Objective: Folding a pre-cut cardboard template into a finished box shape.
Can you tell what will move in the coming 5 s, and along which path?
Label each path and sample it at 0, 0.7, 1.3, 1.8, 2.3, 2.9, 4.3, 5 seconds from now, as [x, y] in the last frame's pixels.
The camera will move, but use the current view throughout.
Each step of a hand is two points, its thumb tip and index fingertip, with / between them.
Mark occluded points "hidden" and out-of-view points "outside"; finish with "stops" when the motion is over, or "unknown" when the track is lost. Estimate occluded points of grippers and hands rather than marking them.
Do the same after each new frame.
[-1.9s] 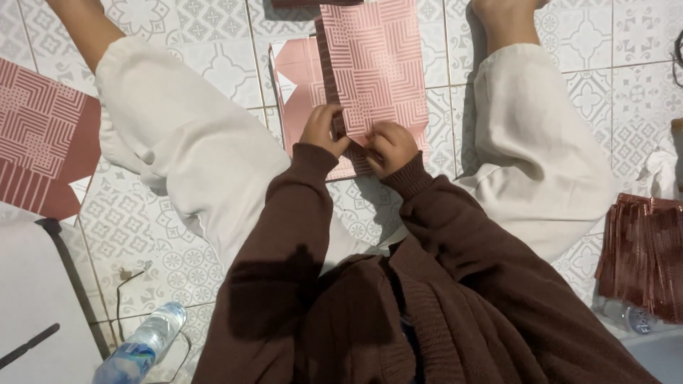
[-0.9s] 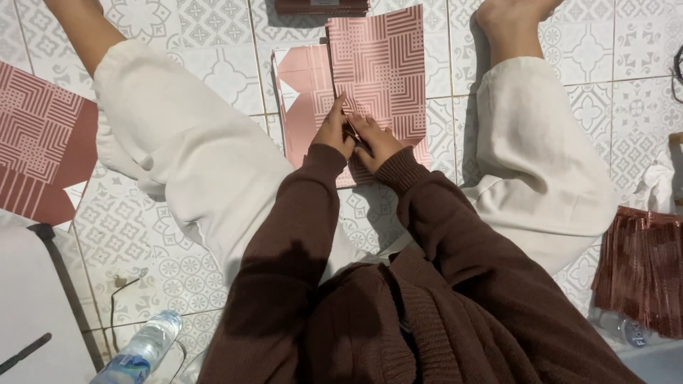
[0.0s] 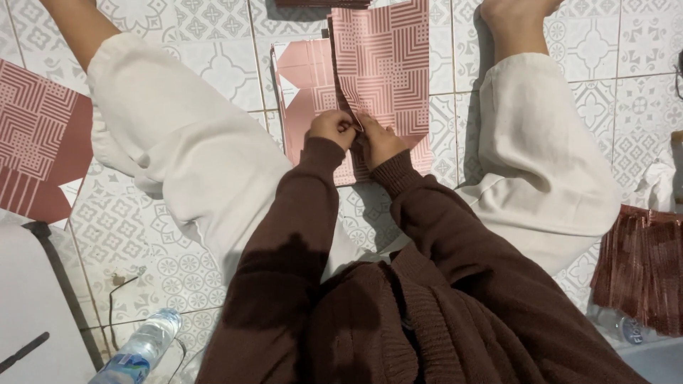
left hand: [354, 131]/[352, 123] [354, 128]/[352, 120] [350, 128]/[346, 120] [345, 124]/[342, 113] [347, 122]/[346, 116] [339, 128]/[340, 119] [337, 128]/[338, 120] [339, 125]/[334, 119]
right hand: [367, 139]/[358, 112] [376, 131]/[367, 111] [361, 141]/[353, 118] [358, 136]/[353, 116] [350, 142]/[346, 119] [346, 145]/[346, 123] [353, 151]/[341, 138] [350, 152]/[339, 137]

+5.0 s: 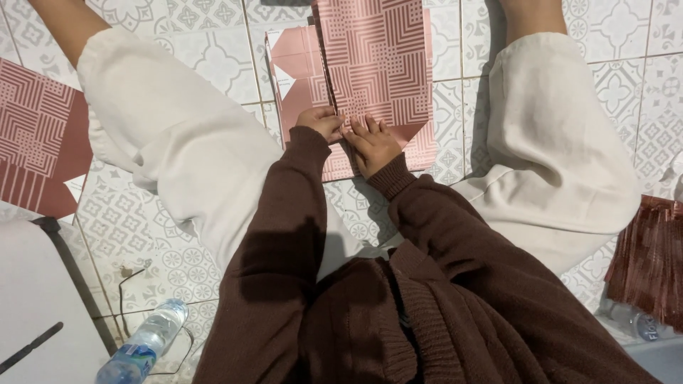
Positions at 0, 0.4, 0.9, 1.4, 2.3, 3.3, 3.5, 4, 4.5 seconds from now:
left hand: [343, 117]/[338, 110] [332, 117]/[332, 111] [331, 120]/[284, 86] [334, 117]/[283, 86] [330, 118]/[277, 83] [374, 147]/[346, 101] [378, 150]/[346, 98] [363, 151]/[347, 103] [371, 145]/[338, 103]
right hand: [355, 146]/[342, 131] [346, 151]/[336, 131] [334, 154]/[336, 129] [353, 186]/[348, 152] [359, 165]/[354, 147] [399, 136]/[388, 124] [371, 133]/[365, 106] [354, 150]/[356, 113] [381, 115]/[391, 82]

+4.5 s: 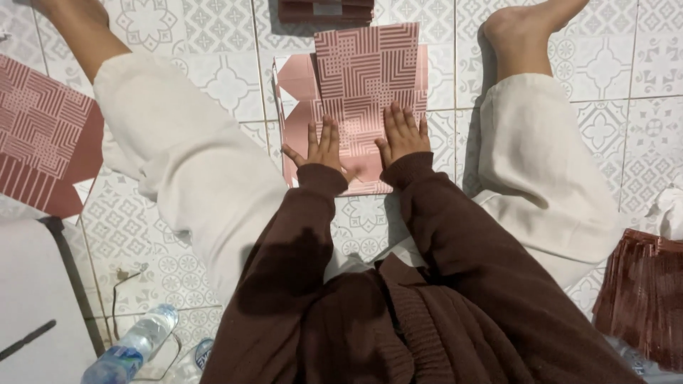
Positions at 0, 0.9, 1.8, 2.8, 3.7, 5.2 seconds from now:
left hand: [363, 165]/[334, 124] [356, 175]/[337, 125] [346, 174]/[335, 126] [345, 164]/[333, 129] [349, 166]/[334, 123] [341, 167]/[334, 129]
right hand: [375, 138]/[385, 108] [368, 144]/[384, 109] [336, 156]/[371, 109] [330, 165]/[324, 129] [377, 84]/[392, 51] [332, 153]/[348, 99]

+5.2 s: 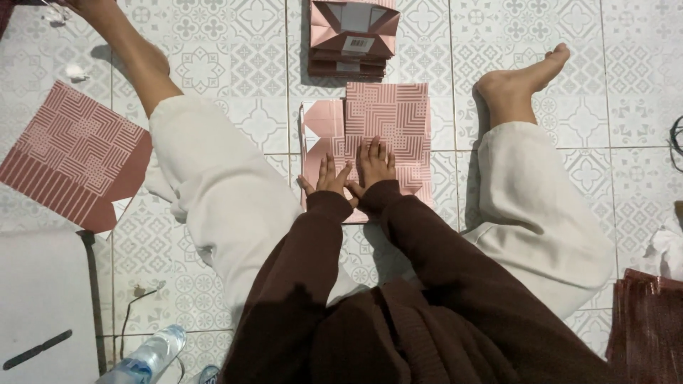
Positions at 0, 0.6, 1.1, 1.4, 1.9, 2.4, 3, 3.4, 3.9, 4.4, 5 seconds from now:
pink patterned cardboard template: [387, 145] [388, 147] [387, 147] [387, 148] [374, 148] stops
left hand: [355, 197]/[349, 164] [368, 205]/[350, 165] [363, 197]/[349, 165] [367, 205]/[349, 165] [362, 203]/[354, 171] [364, 206]/[353, 170] [368, 200]/[352, 169] [387, 202]/[362, 167] [396, 207]/[364, 166] [393, 209]/[364, 164] [389, 211]/[363, 165]
right hand: [346, 186]/[363, 140] [352, 198]/[361, 149] [363, 218]/[371, 166] [366, 217]/[368, 172] [361, 202]/[358, 176] [378, 197]/[378, 169] [392, 186]/[395, 164] [389, 193]/[394, 165] [394, 202]/[395, 165] [391, 202]/[396, 164] [396, 188]/[395, 164]

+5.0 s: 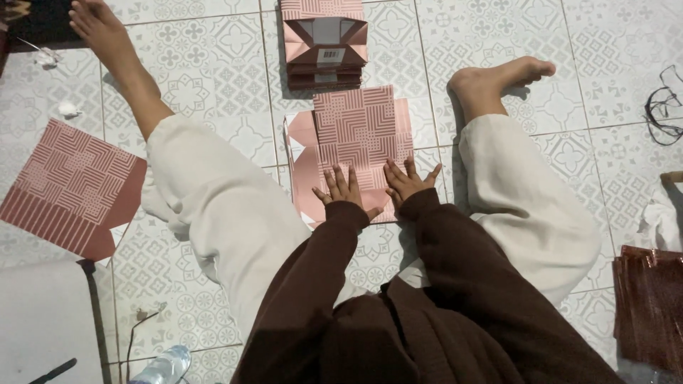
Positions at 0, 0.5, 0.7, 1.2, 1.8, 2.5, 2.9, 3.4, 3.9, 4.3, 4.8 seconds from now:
left hand: [380, 211]/[350, 169] [380, 211]/[349, 168] [381, 210]/[350, 168] [379, 213]/[347, 171] [340, 214]/[343, 178] [333, 174]/[330, 166] [348, 171]/[345, 170] [361, 197]/[349, 168] [332, 181]/[327, 169] [371, 196]/[364, 168] [392, 186]/[385, 157]
right hand: [385, 189]/[382, 165] [396, 177]/[428, 145] [391, 176]/[436, 148] [384, 185]/[384, 163] [385, 193]/[379, 177] [386, 163]/[397, 138] [386, 159]/[392, 147] [378, 172]/[376, 157] [381, 176]/[386, 153] [392, 167]/[398, 139] [393, 166]/[404, 136]

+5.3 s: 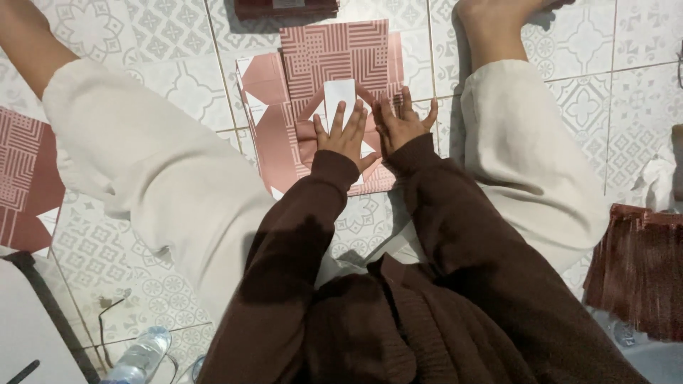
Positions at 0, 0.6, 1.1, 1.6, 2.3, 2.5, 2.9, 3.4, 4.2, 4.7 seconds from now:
left hand: [378, 154]/[364, 111] [380, 155]/[362, 116] [375, 152]/[359, 106] [380, 151]/[360, 106] [356, 149]/[351, 112] [319, 139]/[316, 123] [332, 159]/[312, 123] stops
right hand: [375, 126]/[382, 95] [365, 84]/[377, 47] [369, 126]/[371, 95] [376, 127]/[398, 87] [366, 150]/[361, 134] [359, 140]/[363, 137] [339, 130]/[353, 86] [330, 133]/[355, 93] [331, 135]/[351, 100] [346, 129]/[356, 117]

